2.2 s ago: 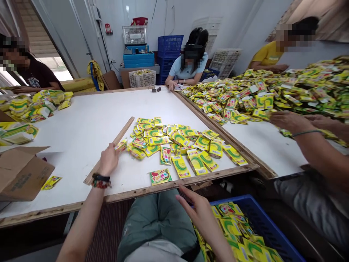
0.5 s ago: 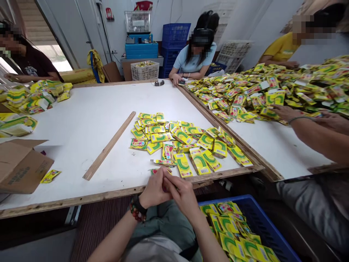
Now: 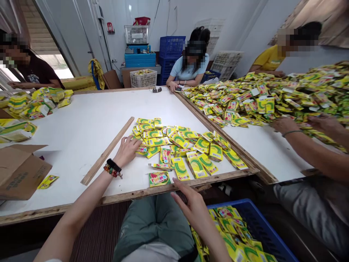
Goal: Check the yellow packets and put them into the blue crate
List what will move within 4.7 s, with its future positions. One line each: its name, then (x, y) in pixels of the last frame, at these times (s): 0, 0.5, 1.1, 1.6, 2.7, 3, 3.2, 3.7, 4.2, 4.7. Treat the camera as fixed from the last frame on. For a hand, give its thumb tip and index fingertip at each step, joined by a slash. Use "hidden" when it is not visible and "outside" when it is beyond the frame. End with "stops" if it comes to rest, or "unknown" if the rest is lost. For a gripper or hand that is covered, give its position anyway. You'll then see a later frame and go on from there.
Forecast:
yellow packet: (140, 150) (152, 176) (157, 185) (158, 180) hidden hidden hidden hidden hidden hidden
yellow packet: (161, 167) (161, 167) (161, 167) (161, 167) (165, 170) (155, 176) (158, 181) (162, 187) (162, 186) hidden
left hand: (133, 151)/(143, 144) (161, 181)/(145, 164) (165, 197)/(158, 179) (168, 196)/(161, 175) (162, 165)/(166, 167) (165, 183)/(150, 159) (165, 185)/(147, 165) (164, 194)/(160, 178) (170, 193)/(160, 174) (164, 169)/(161, 158)
right hand: (172, 192)/(170, 178) (160, 193)/(157, 179) (162, 182)/(157, 174) (159, 187)/(156, 178) (166, 178)/(168, 163) (161, 182)/(158, 174) (164, 187)/(161, 182) (161, 181)/(158, 174) (162, 180)/(157, 172) (194, 199)/(191, 193)

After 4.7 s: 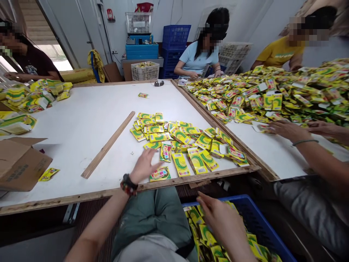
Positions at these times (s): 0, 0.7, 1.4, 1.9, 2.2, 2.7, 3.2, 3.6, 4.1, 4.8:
yellow packet: (152, 146) (154, 180) (159, 182) (159, 178) (161, 181) hidden hidden hidden hidden hidden
yellow packet: (166, 151) (166, 151) (166, 151) (166, 151) (166, 151) (160, 156) (158, 179) (159, 176) (157, 178) hidden
left hand: (164, 165)/(161, 154) (159, 185)/(158, 178) (164, 186)/(157, 173) (168, 185)/(159, 170) (169, 186)/(165, 170) (163, 150)/(157, 151) (165, 183)/(152, 171) (167, 185)/(160, 171) (168, 185)/(161, 177) (155, 174)/(156, 170)
right hand: (193, 195)/(190, 189) (160, 175)/(157, 170) (158, 174)/(156, 168) (160, 175)/(155, 168) (167, 184)/(161, 174) (185, 186)/(184, 178) (166, 179)/(157, 178) (158, 183)/(155, 173) (158, 181)/(154, 171) (169, 179)/(163, 165)

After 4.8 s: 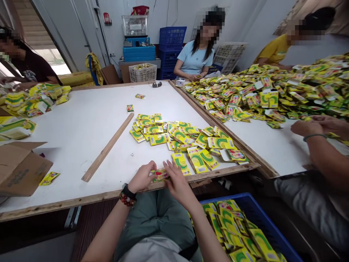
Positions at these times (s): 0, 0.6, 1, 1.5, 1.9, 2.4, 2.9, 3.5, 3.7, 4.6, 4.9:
yellow packet: (159, 175) (162, 175) (157, 180) (160, 178) (159, 178) (194, 206) hidden hidden hidden hidden hidden
yellow packet: (137, 135) (137, 135) (137, 135) (137, 135) (137, 135) (137, 135) (138, 137) (162, 173) (162, 172) (161, 172) (159, 171)
left hand: (156, 174)/(157, 171) (167, 179)/(154, 164) (165, 187)/(150, 174) (166, 185)/(160, 172) (166, 183)/(159, 171) (149, 168)/(158, 159) (141, 146)/(145, 144) (168, 179)/(155, 163) (168, 176)/(155, 160) (168, 180)/(162, 167) (166, 179)/(163, 171)
right hand: (170, 179)/(164, 165) (170, 174)/(161, 175) (159, 179)/(154, 171) (160, 178)/(155, 170) (159, 176)/(154, 168) (189, 189)/(183, 185) (176, 185)/(171, 177) (171, 164)/(168, 166) (168, 166)/(166, 168) (162, 168)/(158, 164) (160, 176)/(155, 165)

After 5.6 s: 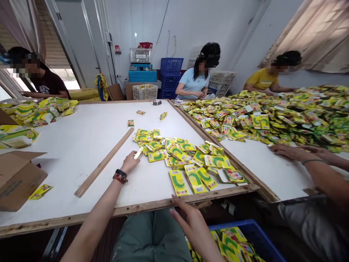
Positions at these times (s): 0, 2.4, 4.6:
yellow packet: (139, 153) (172, 190) hidden
left hand: (144, 160)/(141, 155) (175, 199)/(173, 188) (177, 197)/(181, 194)
right hand: (171, 207)/(169, 194) (166, 192)/(159, 182) unknown

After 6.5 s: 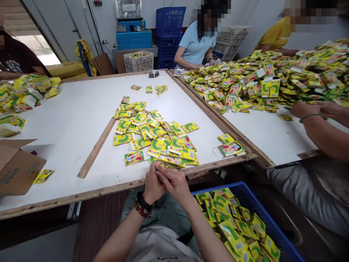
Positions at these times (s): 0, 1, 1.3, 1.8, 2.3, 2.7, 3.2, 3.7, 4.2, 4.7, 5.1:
yellow packet: (134, 157) (156, 176) (156, 176) (156, 174) hidden hidden hidden hidden hidden hidden hidden
yellow packet: (141, 143) (141, 143) (141, 143) (141, 143) (140, 148) (149, 171) (165, 179) (162, 177) hidden hidden hidden
yellow packet: hidden (158, 158) (158, 158) (158, 158) (158, 158) (158, 158) (158, 158) (158, 158) (165, 163) (168, 171) (161, 174)
left hand: (167, 176)/(162, 163) (160, 179)/(153, 165) (162, 180)/(155, 164) (162, 179)/(157, 163) (142, 152)/(134, 149) (156, 171)/(141, 154) (168, 183)/(162, 172) (168, 182)/(160, 166) (164, 166)/(170, 158) (157, 166)/(154, 148) (164, 176)/(151, 164)
right hand: (157, 175)/(151, 166) (154, 173)/(151, 165) (158, 170)/(154, 163) (158, 177)/(152, 167) (174, 181)/(168, 167) (153, 180)/(149, 164) (163, 175)/(159, 165) (160, 173)/(156, 165) (197, 191)/(195, 184) (162, 171)/(158, 165) (162, 169)/(157, 169)

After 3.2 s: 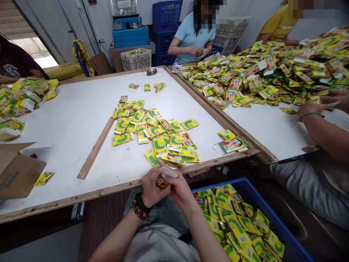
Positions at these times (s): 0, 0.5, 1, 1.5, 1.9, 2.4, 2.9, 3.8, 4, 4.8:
yellow packet: (154, 158) (154, 158) (162, 162) (161, 169) (156, 174) (158, 170) (155, 173) hidden hidden hidden
yellow packet: hidden hidden hidden (159, 146) (159, 146) (159, 146) (159, 146) (162, 146) (167, 168) (159, 170)
left hand: (168, 182)/(161, 171) (168, 181)/(159, 165) (163, 165)/(169, 156) (155, 165)/(153, 147) (163, 175)/(150, 163) (165, 176)/(156, 162) (164, 177)/(159, 168) (159, 153)/(166, 148) (163, 154)/(167, 156) (168, 175)/(158, 162)
right hand: (161, 174)/(158, 164) (159, 172)/(154, 165) (198, 189)/(196, 182) (160, 170)/(157, 164) (161, 168)/(156, 168) (156, 175)/(153, 165) (156, 177)/(151, 166) (203, 185)/(200, 171) (169, 172)/(168, 154) (158, 171)/(154, 163)

